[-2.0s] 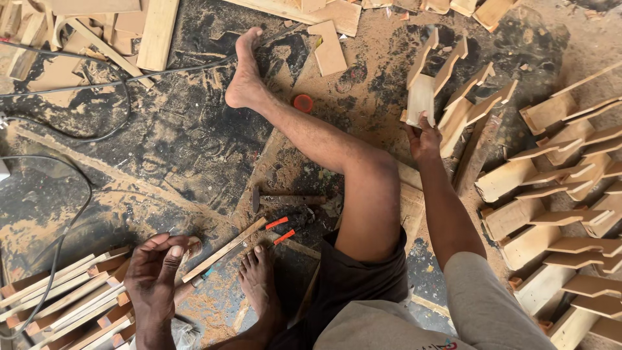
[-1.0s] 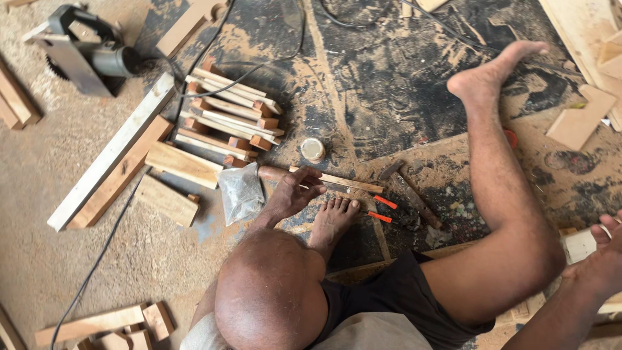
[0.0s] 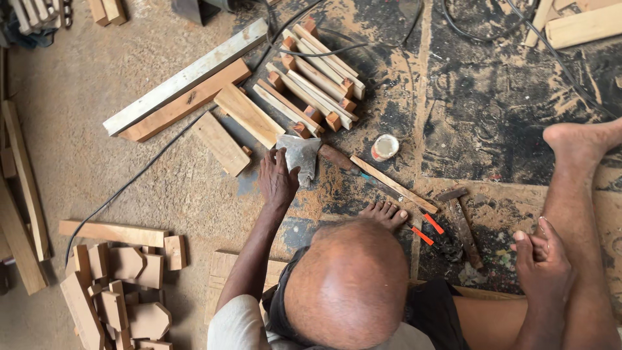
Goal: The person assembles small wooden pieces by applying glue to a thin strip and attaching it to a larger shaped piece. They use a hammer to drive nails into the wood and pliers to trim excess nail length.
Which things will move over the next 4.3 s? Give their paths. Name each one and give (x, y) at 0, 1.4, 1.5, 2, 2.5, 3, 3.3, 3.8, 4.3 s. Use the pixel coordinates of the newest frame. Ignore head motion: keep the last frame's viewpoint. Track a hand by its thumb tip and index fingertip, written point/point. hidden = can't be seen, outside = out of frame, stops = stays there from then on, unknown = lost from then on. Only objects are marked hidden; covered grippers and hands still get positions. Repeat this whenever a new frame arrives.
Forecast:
pale wooden plank with small cross block: (286, 109) (364, 103) (416, 127) (494, 195) (442, 190) (442, 176) (428, 171) (434, 170) (438, 167)
left hand: (298, 171)/(284, 149) (341, 157)/(347, 140) (359, 172)/(381, 156) (394, 211)/(428, 209) (390, 169)/(411, 151) (404, 179)/(404, 160) (404, 186)/(387, 153) (402, 181)/(386, 148) (401, 180)/(383, 148)
right hand: (521, 236)/(541, 222) (470, 212)/(513, 181) (455, 206)/(519, 168) (517, 195)/(606, 180) (505, 183)/(525, 169) (494, 178)/(516, 182) (478, 172)/(500, 175) (474, 172)/(504, 172) (472, 179)/(511, 175)

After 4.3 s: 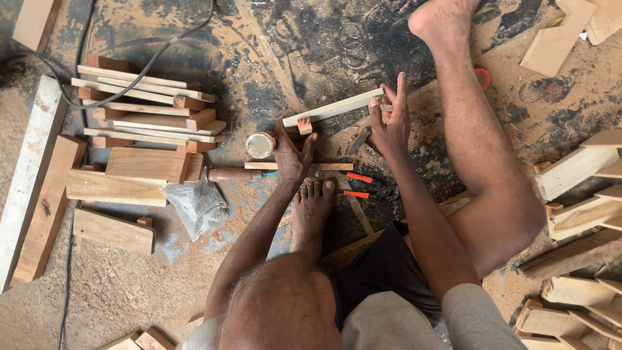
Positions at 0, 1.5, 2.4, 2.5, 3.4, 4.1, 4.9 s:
small open glue jar with orange label: (261, 145) (289, 150) (299, 159) (299, 159) (283, 153) (261, 143) (261, 143)
left hand: (315, 135)/(279, 115) (302, 163)/(290, 140) (322, 179)/(317, 155) (322, 177)/(317, 155) (295, 163)/(271, 138) (277, 156)/(249, 137) (318, 117)/(318, 104)
right hand: (371, 99)/(403, 71) (306, 182)/(301, 160) (302, 202)/(313, 180) (303, 203)/(315, 184) (319, 191)/(309, 157) (359, 156)/(346, 132) (354, 148)/(361, 114)

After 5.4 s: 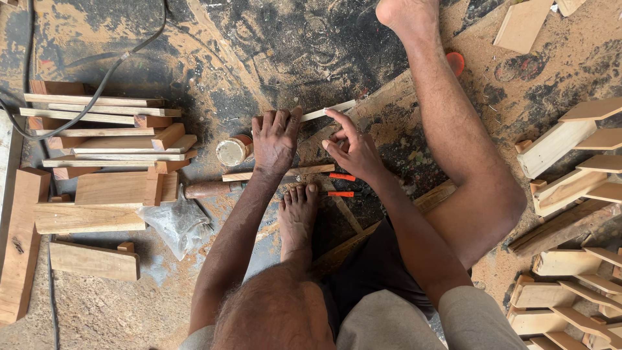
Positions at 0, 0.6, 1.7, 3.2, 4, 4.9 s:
right hand: (324, 143)/(331, 109) (340, 137)/(349, 103) (329, 143)/(350, 105) (340, 139)/(370, 107) (342, 144)/(348, 107) (338, 139)/(349, 105)

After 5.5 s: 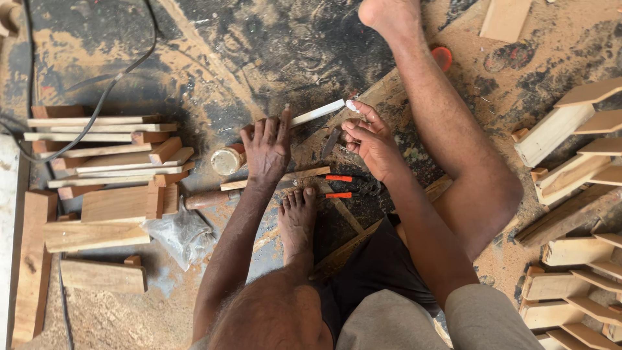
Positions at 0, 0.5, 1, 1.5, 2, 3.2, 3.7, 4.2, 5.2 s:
pale wooden plank with small cross block: (298, 120) (293, 109) (285, 102) (285, 102) (285, 102) (285, 102) (285, 102) (285, 102) (291, 122)
small open glue jar with orange label: (228, 159) (228, 159) (228, 159) (251, 156) (274, 167) (282, 154) (214, 102) (199, 82) (199, 82)
left hand: (284, 130)/(286, 106) (280, 126)/(276, 95) (277, 139)/(238, 85) (263, 173)/(243, 141) (286, 182)/(267, 142) (296, 165)/(271, 131) (239, 102)/(197, 84) (225, 103)/(195, 98) (266, 141)/(243, 120)
right hand: (349, 128)/(352, 104) (344, 128)/(349, 105) (334, 136)/(341, 105) (285, 180)/(279, 155) (290, 181)/(296, 170) (303, 162)/(309, 143) (330, 136)/(327, 116) (336, 131)/(336, 115) (333, 120)/(354, 89)

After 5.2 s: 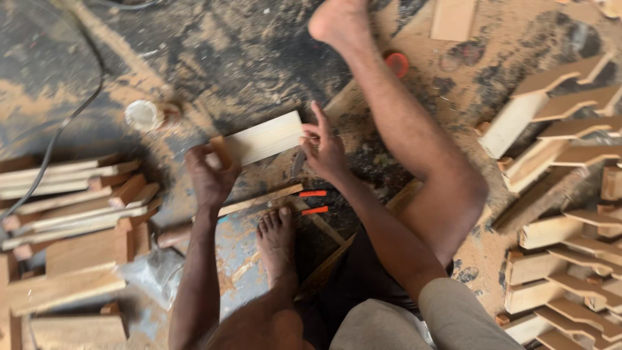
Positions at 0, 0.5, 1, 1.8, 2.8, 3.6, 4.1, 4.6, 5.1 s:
notched brown MDF panel: (454, 18) (454, 18) (458, 2) outside (272, 73) (268, 89) stops
notched brown MDF panel: hidden hidden hidden outside (256, 27) (276, 47) stops
left hand: (237, 161)/(209, 144) (233, 167)/(213, 148) (233, 172)/(214, 154) (237, 165)/(219, 145) (275, 150)/(243, 113) (278, 136)/(273, 113) (278, 134)/(274, 122) stops
right hand: (300, 133)/(317, 100) (337, 104)/(355, 75) (426, 30)/outside (340, 46)/outside (283, 117)/(313, 51) (297, 120)/(336, 79) (303, 113)/(327, 82) (302, 111)/(321, 83) (302, 110)/(321, 84)

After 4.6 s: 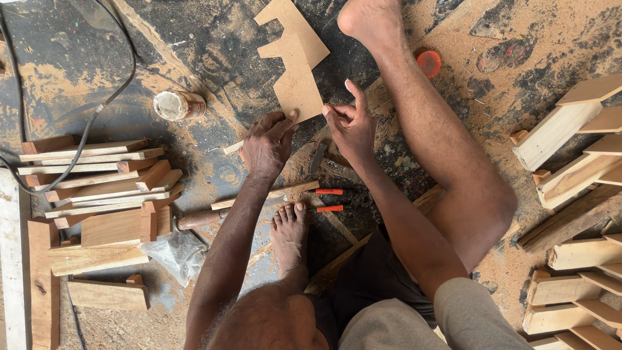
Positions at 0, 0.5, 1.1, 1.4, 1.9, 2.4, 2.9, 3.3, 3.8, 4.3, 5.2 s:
pale wooden plank with small cross block: (272, 132) (273, 132) (273, 131) (274, 128) (280, 123) (292, 113) (297, 106) (299, 105) (298, 107) (298, 107) (292, 110)
notched brown MDF panel: (294, 81) (296, 80) (298, 77) (298, 76) (303, 71) (313, 59) (324, 60) (326, 60) (324, 61) (324, 63) (318, 66)
left hand: (298, 127)/(297, 116) (300, 126)/(297, 115) (303, 126)/(300, 113) (303, 125)/(300, 112) (239, 153)/(223, 140) (212, 223)/(203, 218) (227, 255)/(215, 256) (225, 243)/(208, 243) (219, 243)/(207, 240) (212, 242)/(209, 237) (214, 243)/(221, 248)
right hand: (326, 106)/(347, 78) (326, 105)/(348, 78) (326, 103)/(351, 72) (327, 101)/(349, 74) (336, 100)/(353, 76) (343, 90)/(361, 66) (348, 82)/(368, 60) (353, 82)/(371, 57) (352, 83)/(368, 60) (350, 82)/(367, 59) (343, 84)/(360, 64)

